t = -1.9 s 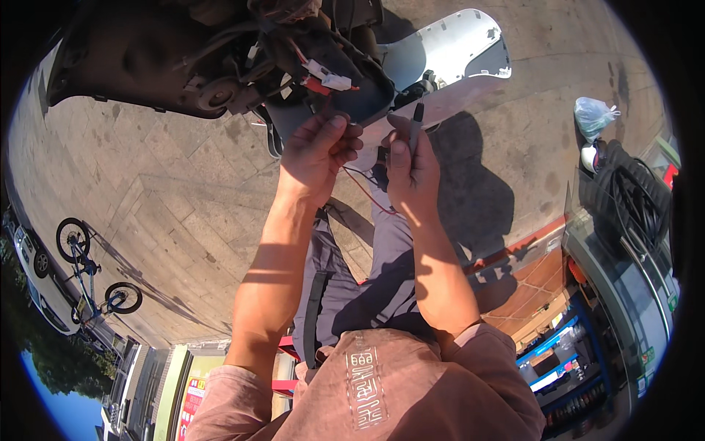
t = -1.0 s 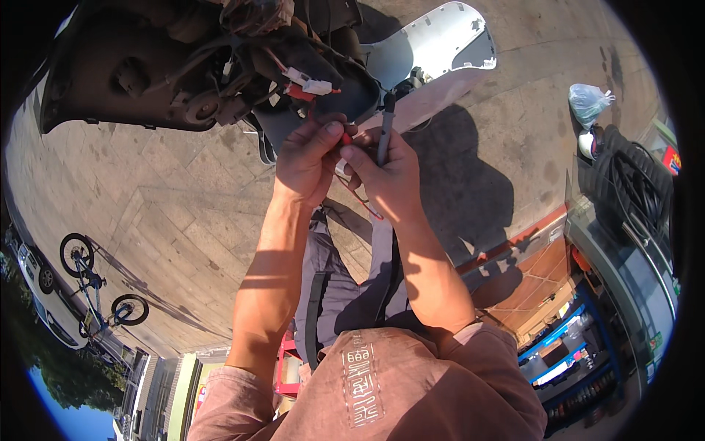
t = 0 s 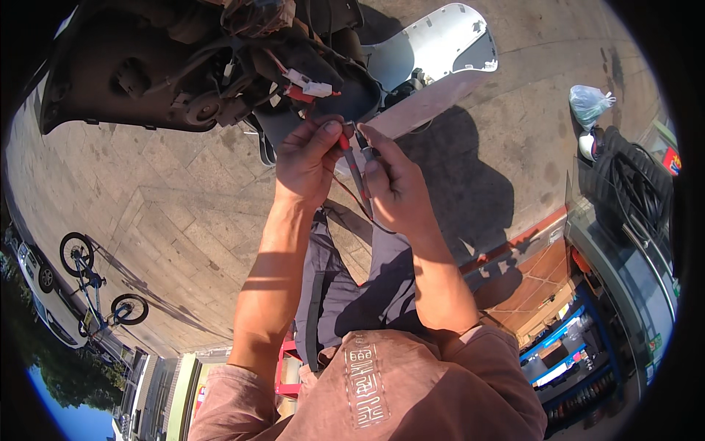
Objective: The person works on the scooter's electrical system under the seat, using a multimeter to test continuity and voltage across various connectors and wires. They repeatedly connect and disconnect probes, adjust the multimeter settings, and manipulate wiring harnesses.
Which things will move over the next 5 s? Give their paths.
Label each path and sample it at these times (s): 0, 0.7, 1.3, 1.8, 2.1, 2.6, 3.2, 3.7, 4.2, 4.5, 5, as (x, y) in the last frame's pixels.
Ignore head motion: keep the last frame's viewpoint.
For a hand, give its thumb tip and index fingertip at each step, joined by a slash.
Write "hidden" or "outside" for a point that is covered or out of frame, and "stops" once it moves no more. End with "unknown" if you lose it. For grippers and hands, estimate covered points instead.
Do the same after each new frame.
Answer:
red and grey test probe: (354, 168) (358, 174) (361, 174) (355, 176) (356, 178) (354, 176) (356, 180) (360, 176) (361, 180) (361, 187) (322, 221)
black and grey test probe: (368, 155) (372, 156) (381, 150) (373, 151) (374, 140) (372, 143) (374, 142) (377, 138) (376, 142) (374, 152) (333, 199)
small glass fuse: (350, 125) (354, 127) (357, 123) (352, 126) (354, 125) (356, 127) (359, 127) (362, 124) (362, 126) (362, 140) (320, 188)
left hand: (329, 126)/(337, 118) (335, 128)/(343, 120) (343, 123)/(350, 119) (339, 125)/(347, 121) (341, 125)/(347, 119) (340, 127)/(346, 121) (343, 126)/(349, 119) (349, 123)/(355, 119) (349, 127)/(356, 123) (352, 138)/(356, 136) (307, 189)/(312, 183)
right hand: (371, 165)/(363, 131) (379, 164)/(368, 130) (380, 161)/(372, 128) (375, 156)/(365, 130) (369, 143)/(365, 126) (361, 135)/(355, 119) (365, 137)/(358, 124) (368, 132)/(361, 121) (366, 137)/(361, 127) (368, 144)/(361, 138) (324, 195)/(323, 186)

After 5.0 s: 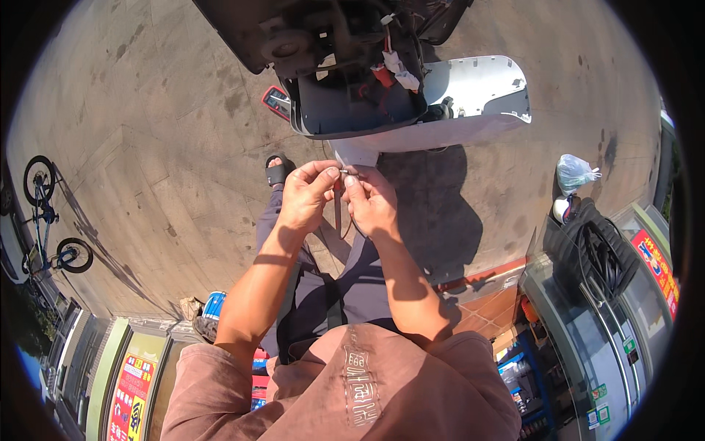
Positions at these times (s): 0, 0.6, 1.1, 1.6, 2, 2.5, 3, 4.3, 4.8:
red and grey test probe: (337, 205) (254, 187) hidden hidden hidden hidden hidden (285, 134) (286, 130)
black and grey test probe: (352, 187) (270, 164) (298, 121) hidden hidden hidden hidden (308, 108) (294, 120)
small glass fuse: (344, 172) (261, 154) hidden hidden hidden hidden hidden hidden (285, 111)
left hand: (332, 169)/(337, 166) (254, 153)/(259, 151) (268, 124)/(269, 126) (278, 98)/(279, 100) (279, 96)/(280, 98) (280, 95)/(281, 97) (272, 99)/(274, 101) (281, 108)/(282, 110) (281, 108)/(284, 110)
right hand: (346, 180)/(345, 172) (263, 153)/(264, 153) (290, 122)/(293, 119) (294, 110)/(295, 105) (297, 110)/(292, 104) (299, 108)/(290, 107) (282, 113)/(284, 107) (294, 110)/(305, 109) (281, 125)/(288, 122)

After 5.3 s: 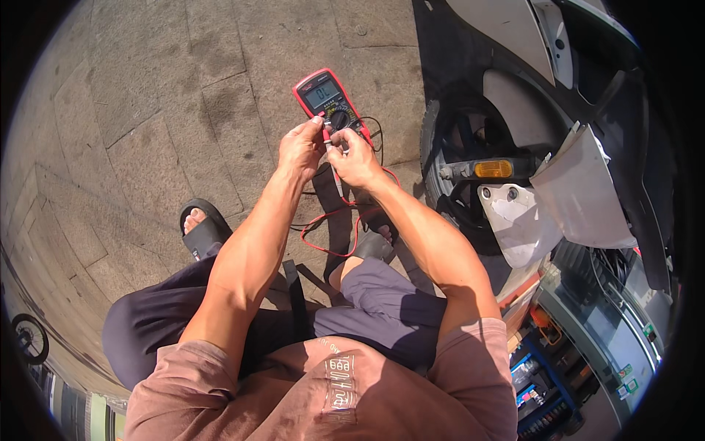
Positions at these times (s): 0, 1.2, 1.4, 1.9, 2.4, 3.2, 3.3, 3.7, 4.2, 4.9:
red and grey test probe: (333, 163) (334, 167) (334, 168) (332, 168) (353, 158) (400, 217) (400, 217) hidden hidden hidden
black and grey test probe: (342, 146) (347, 132) (347, 132) (356, 132) (328, 166) (328, 166) (328, 166) hidden hidden hidden
small glass fuse: (327, 121) (339, 119) (340, 120) (334, 122) (299, 117) (510, 428) (566, 413) (659, 256) (661, 268) hidden
black inline fuse holder with red wire: hidden hidden hidden hidden hidden hidden hidden hidden (658, 201) (670, 233)
left hand: (317, 118)/(321, 120) (331, 116)/(332, 115) (333, 117)/(332, 115) (326, 121)/(328, 119) (294, 115)/(294, 115) (517, 424)/(505, 431) (578, 406)/(566, 409) unknown
right hand: (329, 149)/(332, 144) (342, 125)/(342, 118) (343, 125)/(341, 119) (344, 130)/(352, 123) (351, 162)/(358, 154) (514, 429)/(511, 419) (567, 415)/(567, 407) (658, 262)/(656, 253) (659, 273)/(660, 262) unknown

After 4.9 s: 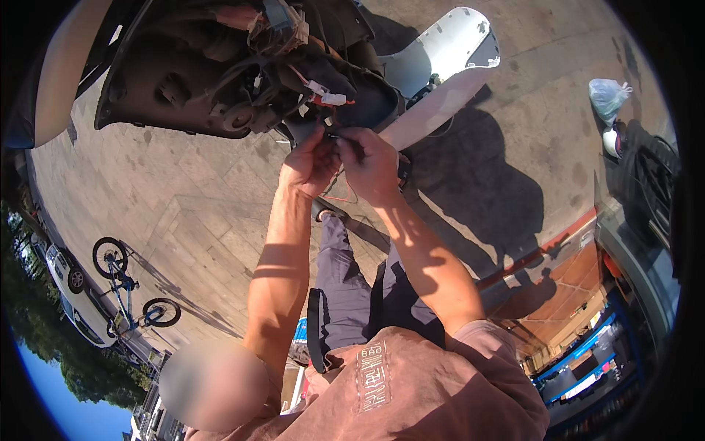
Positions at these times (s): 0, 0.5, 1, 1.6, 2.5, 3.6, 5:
small glass fuse: (334, 136) (357, 131) hidden hidden hidden hidden hidden
black inline fuse holder with red wire: (328, 135) (329, 136) (330, 137) (330, 138) (332, 140) (345, 140) (346, 132)
left hand: (316, 127)/(330, 125) (316, 126)/(326, 133) (317, 130)/(327, 131) (310, 133)/(323, 133) (315, 132)/(326, 135) (332, 132)/(336, 138) (334, 126)/(340, 127)
right hand: (343, 142)/(343, 135) (361, 135)/(364, 128) (365, 125)/(363, 118) (357, 130)/(345, 129) (356, 134)/(348, 128) (362, 128)/(353, 119) (364, 120)/(360, 113)

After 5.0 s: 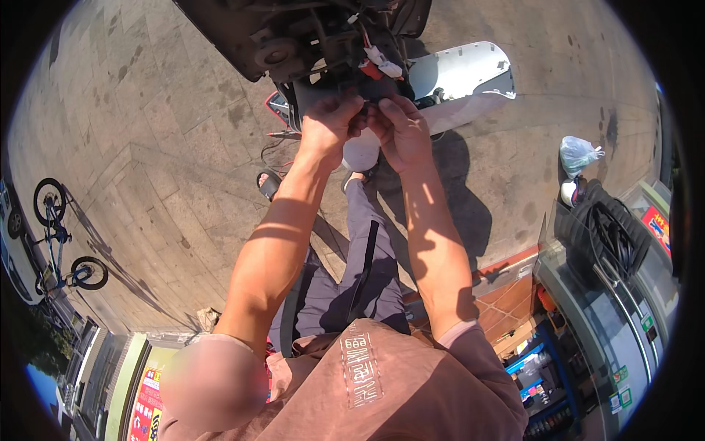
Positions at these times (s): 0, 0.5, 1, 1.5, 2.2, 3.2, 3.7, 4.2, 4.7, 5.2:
left hand: (358, 98)/(361, 101) (350, 95)/(357, 98) (351, 93)/(354, 100) (357, 105)/(359, 103) (363, 110)/(367, 102) (366, 109)/(369, 102) (369, 105)/(373, 103) (361, 105)/(368, 112) (361, 110)/(362, 118) (364, 112)/(365, 117)
right hand: (387, 102)/(384, 95) (383, 104)/(381, 95) (377, 105)/(376, 98) (380, 105)/(377, 95) (382, 104)/(384, 104) (369, 94)/(369, 111) (378, 107)/(375, 107) (374, 111)/(374, 106) (369, 102)/(370, 106) (374, 102)/(371, 108)

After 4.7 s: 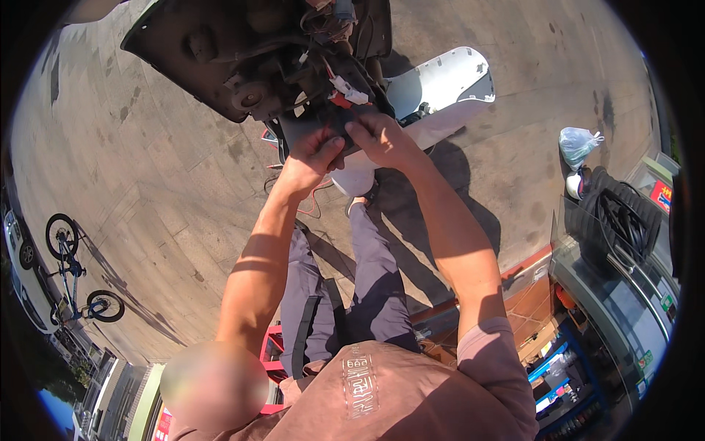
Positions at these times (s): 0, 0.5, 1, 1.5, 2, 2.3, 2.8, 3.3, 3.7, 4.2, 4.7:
white plastic wire connector: (356, 96) (356, 96) (356, 96) (356, 96) (356, 96) (356, 96) (356, 96) (356, 96) (356, 96) (377, 71) (385, 54)
left hand: (341, 138)/(343, 147) (344, 140)/(347, 145) (344, 140)/(345, 140) (342, 138)/(344, 136) (344, 142)/(345, 135) (347, 142)/(345, 135) (348, 141)/(348, 131) (349, 142)/(346, 136) (349, 137)/(341, 128) (343, 99)/(318, 93) (339, 100)/(328, 93)
right hand: (349, 129)/(352, 133) (354, 129)/(353, 135) (350, 131)/(354, 135) (343, 132)/(348, 132) (346, 126)/(346, 130) (350, 129)/(352, 135) (353, 123)/(355, 130) (352, 126)/(357, 133) (361, 111)/(372, 95) (376, 86)/(376, 83) (381, 68)/(382, 72)

